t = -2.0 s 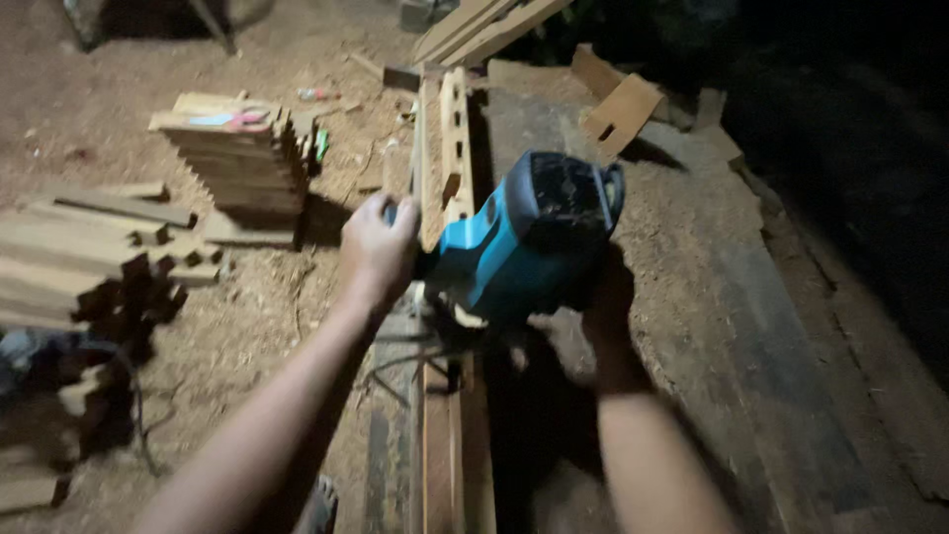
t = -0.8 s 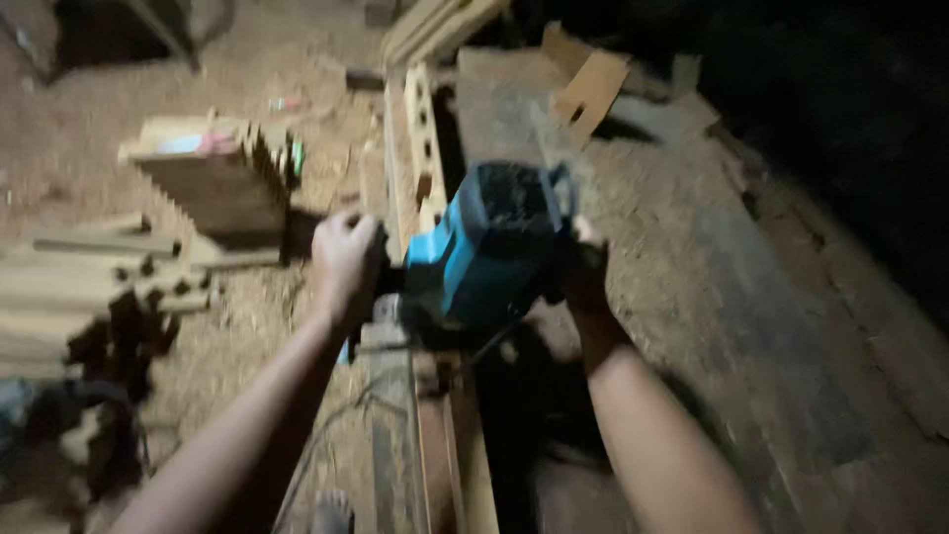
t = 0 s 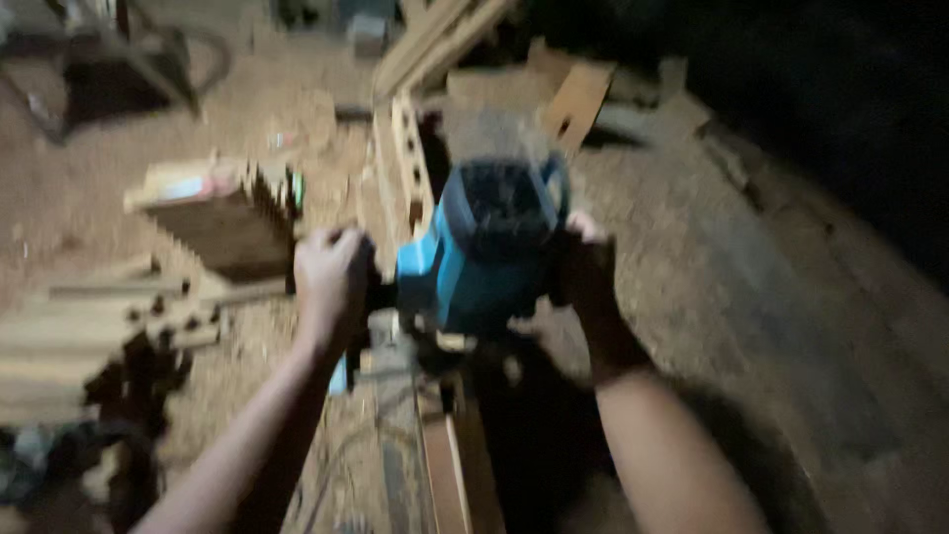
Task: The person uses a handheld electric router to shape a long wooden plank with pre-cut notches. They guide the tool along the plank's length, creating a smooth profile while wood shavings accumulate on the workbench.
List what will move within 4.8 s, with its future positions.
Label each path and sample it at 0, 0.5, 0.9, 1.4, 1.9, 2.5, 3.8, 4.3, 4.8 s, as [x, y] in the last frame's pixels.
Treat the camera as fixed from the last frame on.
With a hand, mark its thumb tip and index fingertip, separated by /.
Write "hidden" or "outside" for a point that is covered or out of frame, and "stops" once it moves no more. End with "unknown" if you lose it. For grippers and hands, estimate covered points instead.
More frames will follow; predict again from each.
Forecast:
blue and black electric router: [477, 255] [468, 288] [487, 248] [480, 266] [479, 260] [479, 289] [480, 299] [484, 274] [485, 270]
left hand: [356, 252]/[365, 272] [358, 250]/[362, 272] [358, 233]/[355, 241] [358, 240]/[352, 254] [358, 249]/[352, 259] [359, 240]/[355, 250] [367, 258]/[364, 265] [360, 262]/[363, 283] [354, 251]/[357, 272]
right hand: [544, 244]/[538, 247] [548, 230]/[549, 253] [571, 217]/[559, 218] [559, 224]/[545, 227] [554, 226]/[537, 227] [560, 211]/[541, 219] [564, 251]/[548, 271] [574, 248]/[557, 273] [563, 262]/[571, 269]

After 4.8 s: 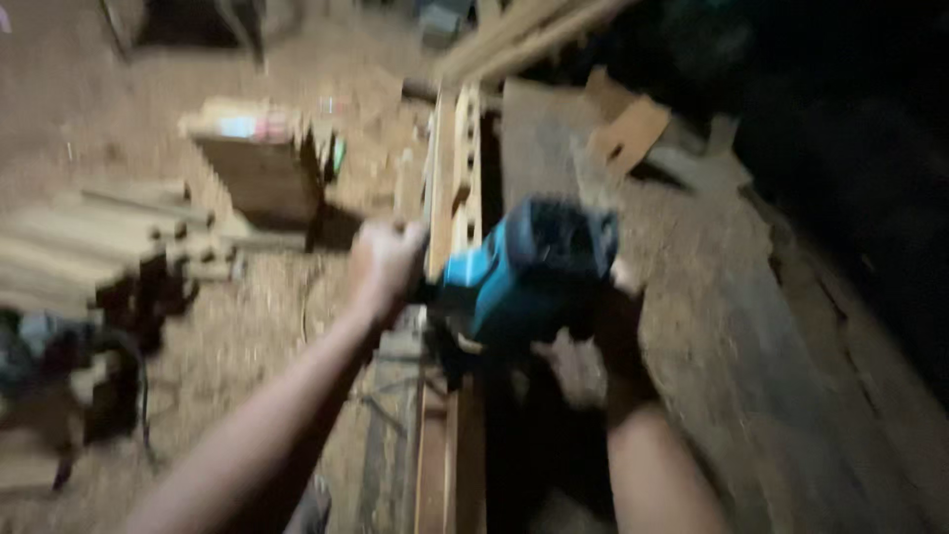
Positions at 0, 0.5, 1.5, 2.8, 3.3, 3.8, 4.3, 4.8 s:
blue and black electric router: [525, 282] [524, 286] [549, 263] [551, 260] [550, 259] [551, 256] [535, 263] [545, 255]
left hand: [422, 233]/[416, 254] [424, 239]/[416, 251] [430, 223]/[418, 237] [432, 217]/[426, 229] [430, 216]/[428, 229] [433, 207]/[425, 215] [425, 206]/[411, 221] [441, 215]/[425, 230]
right hand: [595, 293]/[600, 302] [602, 285]/[589, 295] [626, 268]/[611, 273] [628, 253]/[614, 254] [632, 249]/[616, 250] [630, 247]/[613, 248] [612, 249]/[601, 251] [629, 255]/[608, 277]

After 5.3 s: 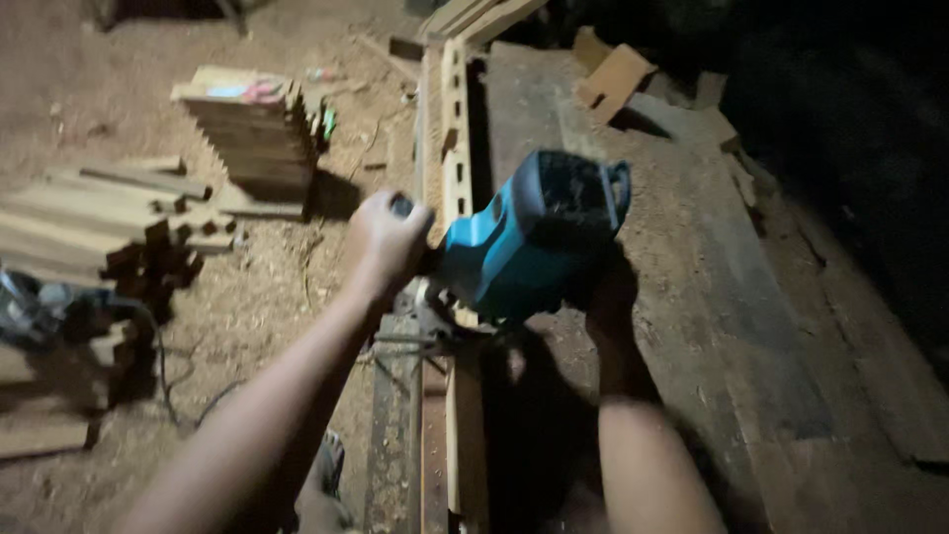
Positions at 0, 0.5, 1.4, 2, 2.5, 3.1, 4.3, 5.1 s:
blue and black electric router: [523, 245] [514, 229] [520, 239] [513, 250] [509, 232] [503, 227] [506, 250] [508, 247]
left hand: [422, 198]/[408, 211] [419, 192]/[407, 206] [416, 202]/[413, 219] [420, 195]/[422, 213] [411, 222]/[403, 231] [409, 208]/[411, 224] [416, 204]/[420, 222] [418, 207]/[418, 216]
right hand: [612, 239]/[587, 244] [594, 233]/[573, 244] [596, 228]/[577, 233] [583, 216]/[576, 233] [580, 224]/[572, 242] [576, 226]/[571, 244] [575, 217]/[573, 242] [581, 218]/[574, 235]

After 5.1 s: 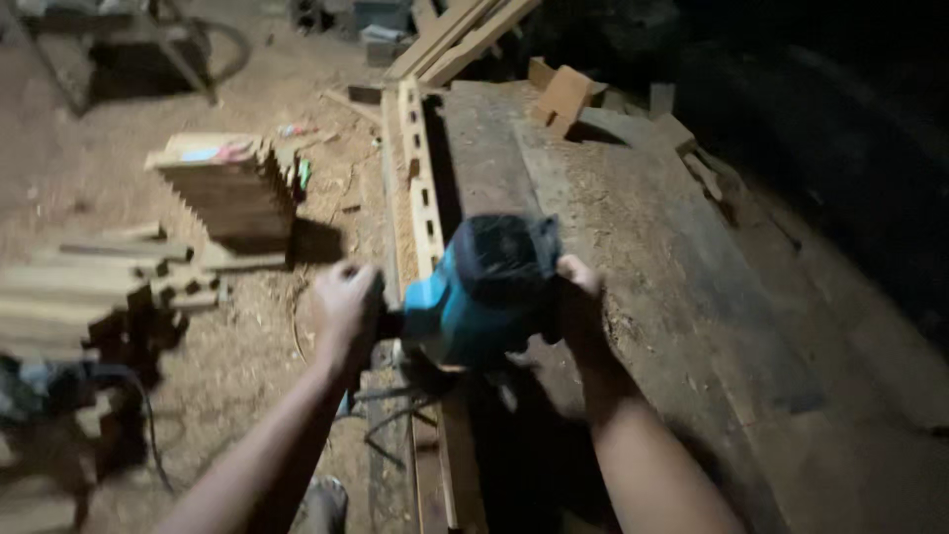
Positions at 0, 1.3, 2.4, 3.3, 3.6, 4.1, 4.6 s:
blue and black electric router: [477, 297] [508, 280] [498, 275] [508, 288] [508, 273] [503, 294] [500, 264]
left hand: [375, 270]/[378, 277] [369, 255]/[369, 276] [361, 255]/[364, 269] [372, 258]/[367, 273] [367, 256]/[367, 268] [373, 264]/[373, 277] [390, 276]/[382, 272]
right hand: [550, 254]/[546, 272] [594, 266]/[578, 280] [586, 262]/[574, 269] [580, 260]/[570, 259] [589, 250]/[579, 248] [572, 257]/[564, 250] [585, 268]/[573, 281]

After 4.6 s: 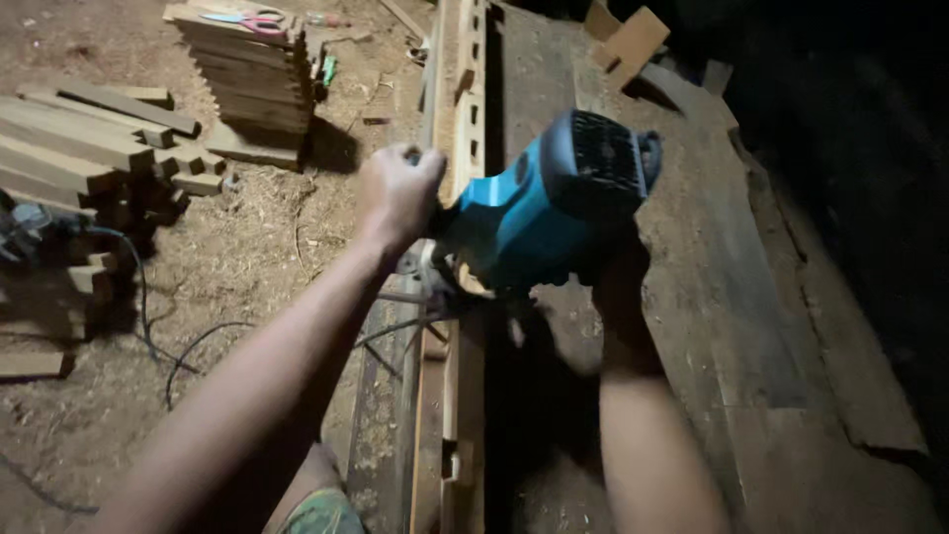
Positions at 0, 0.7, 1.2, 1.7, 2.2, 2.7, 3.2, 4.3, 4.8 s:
blue and black electric router: [541, 212] [521, 233] [517, 224] [527, 216] [517, 226] [515, 237] [516, 229] [524, 233] [535, 225]
left hand: [435, 197]/[429, 191] [433, 185]/[415, 202] [431, 170]/[420, 187] [432, 183]/[419, 188] [424, 206]/[415, 202] [432, 169]/[415, 190] [428, 173]/[418, 199] [430, 168]/[418, 192] [434, 160]/[422, 185]
right hand: [617, 236]/[602, 247] [615, 232]/[594, 251] [608, 224]/[584, 243] [605, 248]/[582, 250] [596, 241]/[583, 257] [597, 238]/[583, 241] [601, 246]/[582, 245] [610, 242]/[587, 241] [614, 230]/[596, 235]

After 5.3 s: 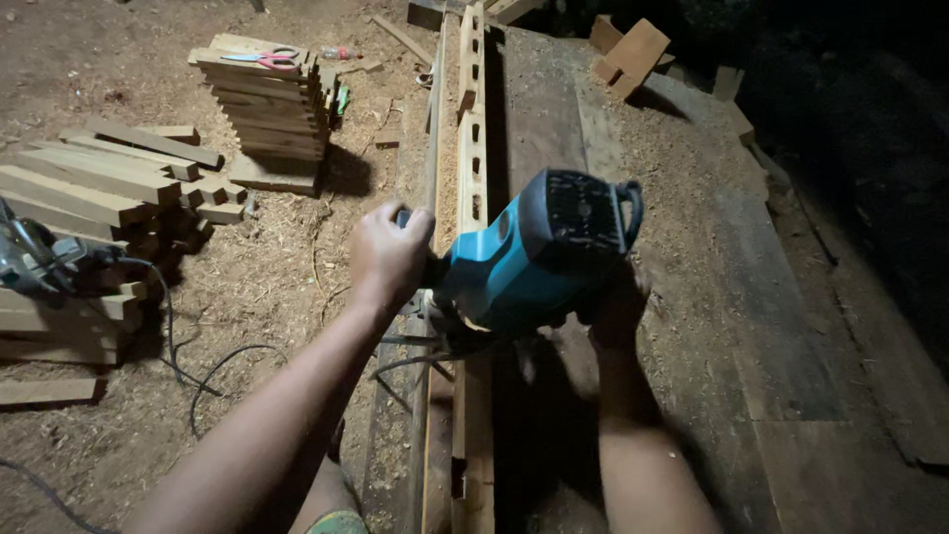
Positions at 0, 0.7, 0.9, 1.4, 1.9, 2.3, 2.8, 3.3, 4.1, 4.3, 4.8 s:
blue and black electric router: [531, 260] [544, 251] [535, 246] [538, 251] [526, 266] [542, 257] [536, 264] [537, 269] [541, 269] [547, 271] [571, 255]
left hand: [421, 215]/[412, 240] [430, 199]/[423, 218] [426, 209]/[418, 212] [426, 208]/[413, 228] [419, 220]/[407, 239] [423, 212]/[420, 216] [420, 214]/[411, 236] [424, 223]/[414, 243] [422, 219]/[412, 239] [422, 219]/[415, 236] [444, 215]/[435, 227]
right hand: [611, 268]/[594, 268] [633, 255]/[613, 255] [623, 254]/[604, 257] [622, 248]/[603, 256] [620, 263]/[602, 252] [628, 255]/[603, 266] [615, 262]/[593, 260] [622, 257]/[600, 279] [626, 264]/[600, 276] [634, 278]/[613, 267] [659, 269]/[640, 237]

